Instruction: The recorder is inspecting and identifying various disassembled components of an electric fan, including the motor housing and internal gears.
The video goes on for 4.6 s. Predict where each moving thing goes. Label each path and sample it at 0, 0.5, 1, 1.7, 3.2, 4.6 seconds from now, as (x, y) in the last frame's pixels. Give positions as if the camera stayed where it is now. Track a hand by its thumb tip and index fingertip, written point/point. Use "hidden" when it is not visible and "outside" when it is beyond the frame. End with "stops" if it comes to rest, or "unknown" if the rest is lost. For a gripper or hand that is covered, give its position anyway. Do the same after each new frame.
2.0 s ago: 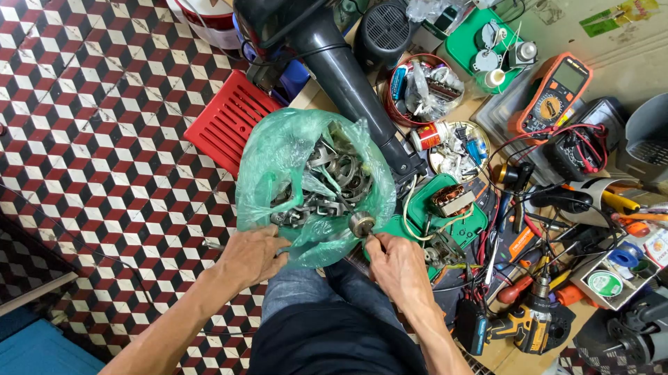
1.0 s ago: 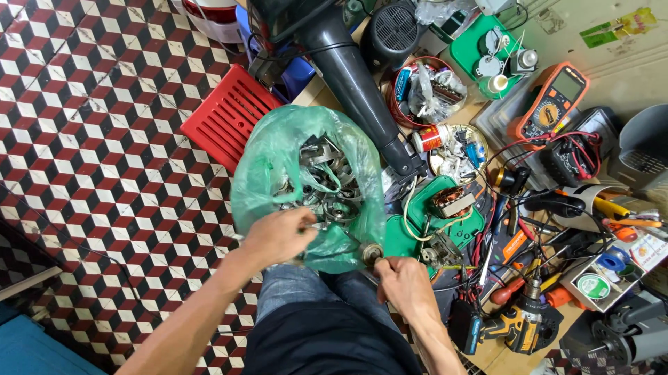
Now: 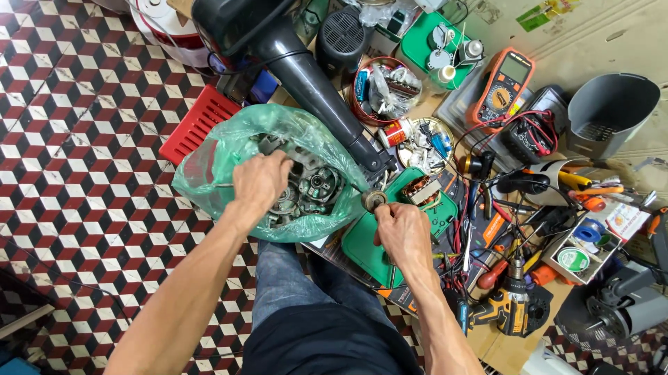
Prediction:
green plastic bag of metal parts: (273, 175) (269, 169) (270, 171) (265, 164) (277, 198) (270, 186)
motor rotor with shaft: (374, 200) (351, 196) (323, 191) (329, 189) hidden hidden
dark metal motor end cover with pin: (269, 158) (267, 138) hidden hidden (374, 221) (367, 196)
left hand: (289, 164)/(283, 161) (290, 138)/(287, 136) (292, 118)/(286, 119) (271, 134)/(273, 126) (319, 209)/(353, 206) (248, 199)/(234, 184)
right hand: (384, 206)/(377, 225) (359, 202)/(356, 221) (333, 196)/(334, 211) (341, 192)/(339, 208) (357, 257)/(412, 202) (345, 211)/(353, 225)

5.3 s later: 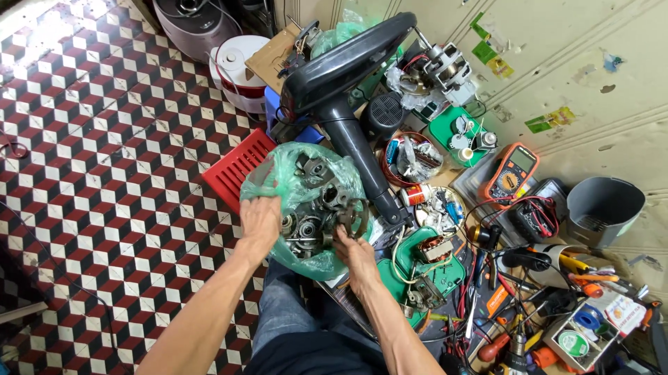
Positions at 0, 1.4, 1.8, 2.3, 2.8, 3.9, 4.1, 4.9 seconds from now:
dark metal motor end cover with pin: (352, 219) (379, 191) (395, 195) (395, 197) (397, 192) (426, 240) (434, 243) (434, 244)
silver metal motor end cover with pin: hidden hidden hidden (330, 200) (324, 197) (340, 222) (346, 228) (368, 249)
left hand: (277, 213)/(275, 195) (254, 168)/(248, 172) (252, 175)/(246, 174) (327, 205)/(316, 190) (311, 203)/(310, 198) (326, 236)/(330, 227) (332, 243)/(334, 232) (351, 264)/(359, 254)
right hand: (341, 232)/(337, 233) (364, 194)/(348, 195) (382, 199)/(368, 198) (384, 200)/(371, 198) (384, 199)/(368, 197) (409, 264)/(398, 260) (417, 266)/(407, 265) (417, 271)/(407, 256)

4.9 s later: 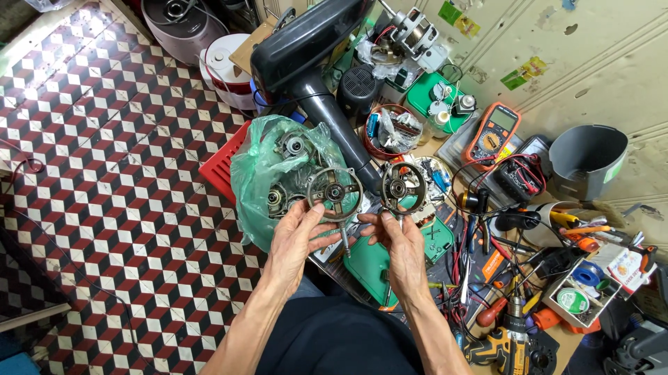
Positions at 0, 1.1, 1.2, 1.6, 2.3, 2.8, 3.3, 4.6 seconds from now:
dark metal motor end cover with pin: (403, 187) (402, 175) (402, 175) (416, 179) (406, 190) (422, 182) (407, 186) (398, 190)
silver metal motor end cover with pin: (334, 194) (354, 209) (354, 209) (363, 209) (362, 208) (368, 210) (358, 215) (355, 223)
left hand: (317, 206)/(328, 201) (340, 233)/(343, 208) (341, 233)/(347, 210) (350, 240)/(341, 199) (351, 225)/(347, 196) (358, 231)/(357, 197) (353, 230)/(352, 196) (352, 231)/(348, 200)
right hand: (387, 214)/(380, 204) (393, 200)/(377, 187) (389, 202)/(376, 187) (389, 204)/(382, 185) (382, 213)/(382, 190) (394, 211)/(388, 188) (384, 214)/(374, 194) (378, 218)/(369, 200)

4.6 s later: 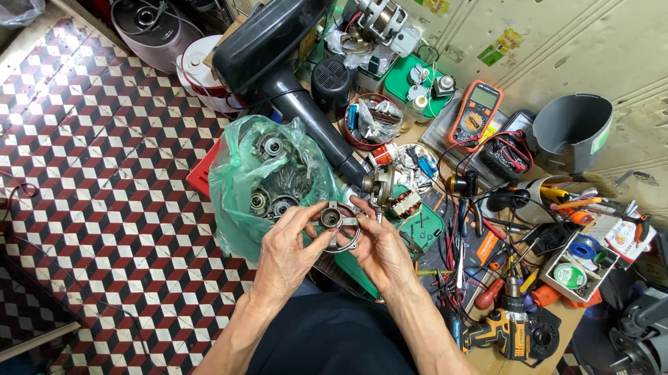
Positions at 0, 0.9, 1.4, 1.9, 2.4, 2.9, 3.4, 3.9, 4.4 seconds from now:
dark metal motor end cover with pin: (379, 185) (376, 189) (383, 182) (383, 181) (390, 183) (383, 181) (381, 184) (368, 187) (365, 188)
silver metal motor end cover with pin: (336, 225) (337, 227) (334, 224) (341, 222) (345, 224) (297, 201) (295, 216) (293, 211) (299, 209)
left hand: (332, 234)/(325, 202) (344, 236)/(333, 199) (340, 243)/(329, 208) (346, 246)/(341, 218) (349, 249)/(346, 222) (274, 209)/(287, 196) (278, 217)/(288, 211) (282, 215)/(297, 211) (286, 213)/(298, 209)
right hand: (361, 216)/(352, 198) (357, 219)/(345, 201) (360, 213)/(349, 195) (362, 216)/(351, 196) (365, 216)/(356, 195) (367, 209)/(355, 197) (368, 214)/(357, 202) (362, 217)/(356, 207) (360, 218)/(353, 215)

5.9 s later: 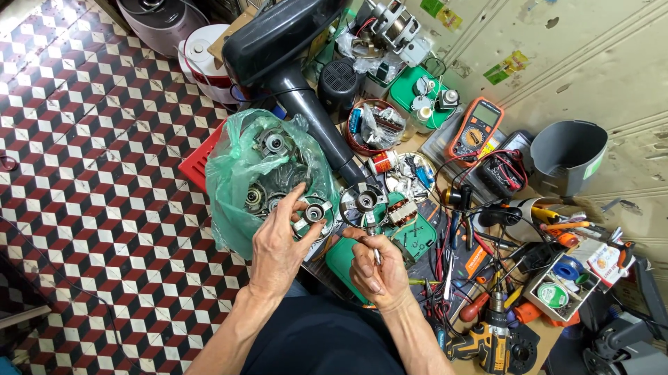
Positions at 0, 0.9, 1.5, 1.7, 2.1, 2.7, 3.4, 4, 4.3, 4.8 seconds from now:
dark metal motor end cover with pin: (363, 204) (365, 206) (363, 206) (363, 207) (364, 207) (356, 213) (331, 233) (373, 224) (390, 218) (370, 226)
silver metal motor end cover with pin: (312, 218) (318, 221) (319, 223) (317, 221) (318, 208) (320, 191) (318, 192) (307, 193) (306, 190) (299, 188)
left hand: (321, 225)/(300, 184) (322, 225)/(297, 187) (321, 224)/(297, 188) (320, 225)/(297, 187) (311, 215)/(302, 193) (308, 204)/(304, 186) (309, 205)/(306, 187) (289, 198)/(299, 185) stops
right hand: (369, 237)/(345, 233) (367, 243)/(344, 238) (366, 243)/(342, 239) (364, 245)/(338, 241) (352, 245)/(329, 245) (346, 248)/(325, 246) (338, 261)/(322, 258) (368, 248)/(354, 246) (388, 245)/(374, 249) (369, 255)/(364, 259)

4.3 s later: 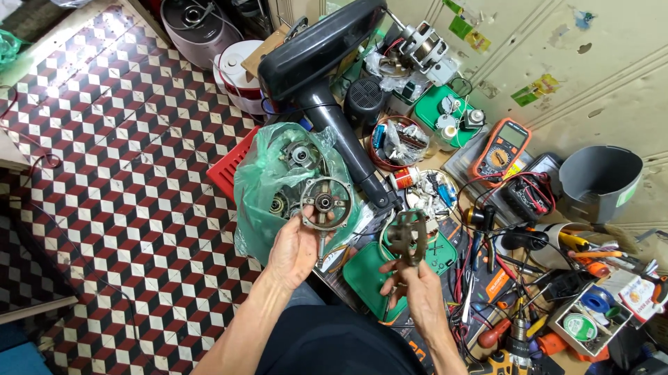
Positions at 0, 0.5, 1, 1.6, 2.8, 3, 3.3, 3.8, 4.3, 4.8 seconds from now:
dark metal motor end cover with pin: (408, 236) (387, 243) (374, 252) (371, 268) stops
silver metal motor end cover with pin: (326, 203) (319, 201) (303, 201) (360, 186) (367, 188) (371, 199) (371, 209) (370, 220) (339, 190) (330, 180)
left hand: (308, 206)/(320, 205) (305, 207)/(318, 206) (280, 194)/(289, 202) (350, 188)/(354, 192) (358, 193)/(366, 192) (359, 210)/(369, 193) (354, 228)/(372, 191) (351, 235)/(367, 193) (341, 207)/(349, 188) (334, 196)/(339, 182)
right hand: (403, 263)/(389, 265) (384, 271)/(378, 274) (370, 276)/(382, 275) (374, 299)/(383, 297) (379, 293)/(388, 294) (380, 269)/(385, 261) (366, 246)/(370, 235) (360, 242)/(363, 228) (362, 245)/(370, 230) (366, 240)/(371, 231)

